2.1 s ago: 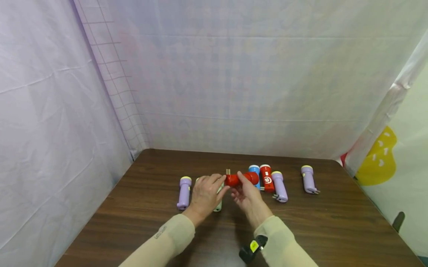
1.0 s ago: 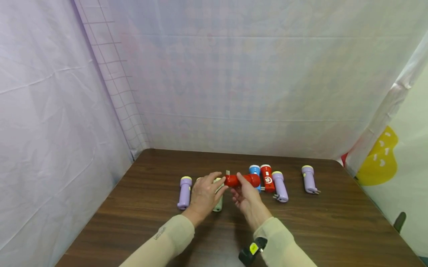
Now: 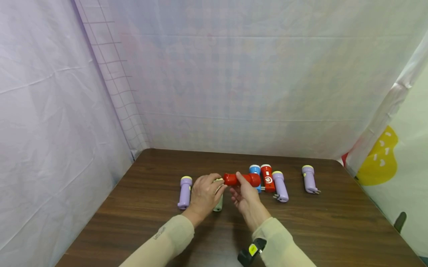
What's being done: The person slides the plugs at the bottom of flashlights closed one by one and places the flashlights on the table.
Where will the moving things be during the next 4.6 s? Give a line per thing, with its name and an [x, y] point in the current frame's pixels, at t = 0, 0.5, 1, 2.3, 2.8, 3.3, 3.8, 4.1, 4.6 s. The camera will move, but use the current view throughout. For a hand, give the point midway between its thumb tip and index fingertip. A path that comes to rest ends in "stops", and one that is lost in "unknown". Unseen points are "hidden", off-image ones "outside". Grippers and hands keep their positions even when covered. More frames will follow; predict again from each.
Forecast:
plain red flashlight: [242, 179] [242, 179] [241, 177] [245, 178] [241, 190] [235, 194] stops
left hand: [224, 183] [224, 184] [223, 185] [212, 189] [205, 191] [202, 193] stops
right hand: [235, 176] [235, 177] [235, 174] [241, 181] [240, 194] [233, 196] stops

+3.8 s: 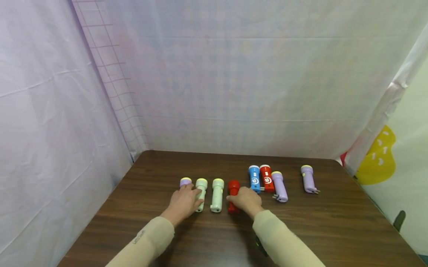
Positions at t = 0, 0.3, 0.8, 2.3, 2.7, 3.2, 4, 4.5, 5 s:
right hand: [232, 198] [232, 197] [233, 196] [249, 184] [260, 178] [260, 176] [252, 182] stops

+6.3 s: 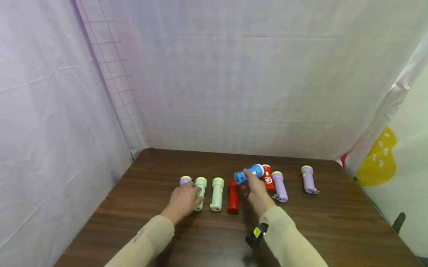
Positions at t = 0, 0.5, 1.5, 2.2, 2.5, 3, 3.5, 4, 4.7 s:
blue flashlight with white logo: [249, 174] [241, 175] [232, 176] stops
left hand: [201, 193] [213, 184] [220, 180] [219, 178] [219, 178] [219, 178] [218, 179] [218, 180] [219, 183]
right hand: [243, 173] [235, 174] [227, 174] stops

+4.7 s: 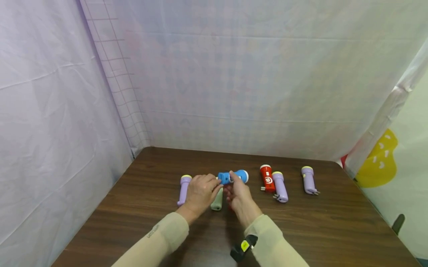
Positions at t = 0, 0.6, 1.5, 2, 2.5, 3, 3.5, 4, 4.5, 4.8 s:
blue flashlight with white logo: [233, 177] [236, 177] [248, 174] [253, 175] [259, 178] [253, 188] [252, 195] stops
left hand: [220, 183] [217, 186] [206, 186] [202, 190] [201, 192] stops
right hand: [227, 176] [230, 176] [243, 173] [248, 175] [253, 181] [251, 192] [250, 198] stops

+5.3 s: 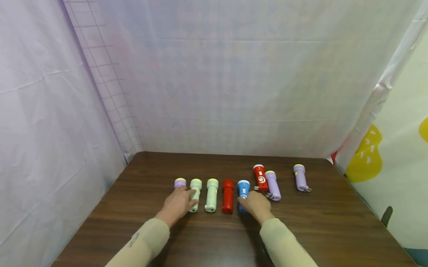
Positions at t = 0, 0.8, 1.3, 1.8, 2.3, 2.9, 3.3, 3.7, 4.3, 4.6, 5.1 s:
red flashlight with white logo: [261, 178] [261, 178] [261, 178] [261, 178] [261, 178] [260, 178] [260, 177] [260, 178] [259, 174] [261, 170] [262, 164]
right hand: [243, 200] [245, 195] [259, 185] [270, 181] [272, 177] [260, 179] [260, 182] [259, 184] [260, 178] [261, 176] [261, 166]

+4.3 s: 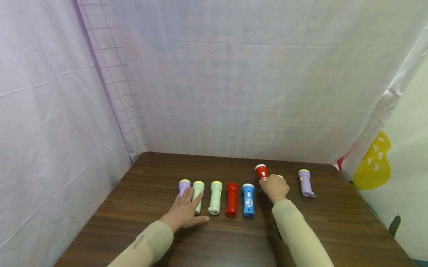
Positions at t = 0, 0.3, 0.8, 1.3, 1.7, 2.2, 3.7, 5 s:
red flashlight with white logo: [263, 178] [266, 174] [267, 168] [270, 166] [271, 168] [269, 172] [255, 180] [243, 182]
left hand: [204, 205] [204, 205] [204, 204] [203, 202] [202, 202] [202, 202] [213, 186] [226, 184]
right hand: [264, 182] [266, 180] [265, 170] [267, 169] [265, 171] [261, 175] [246, 177] [234, 177]

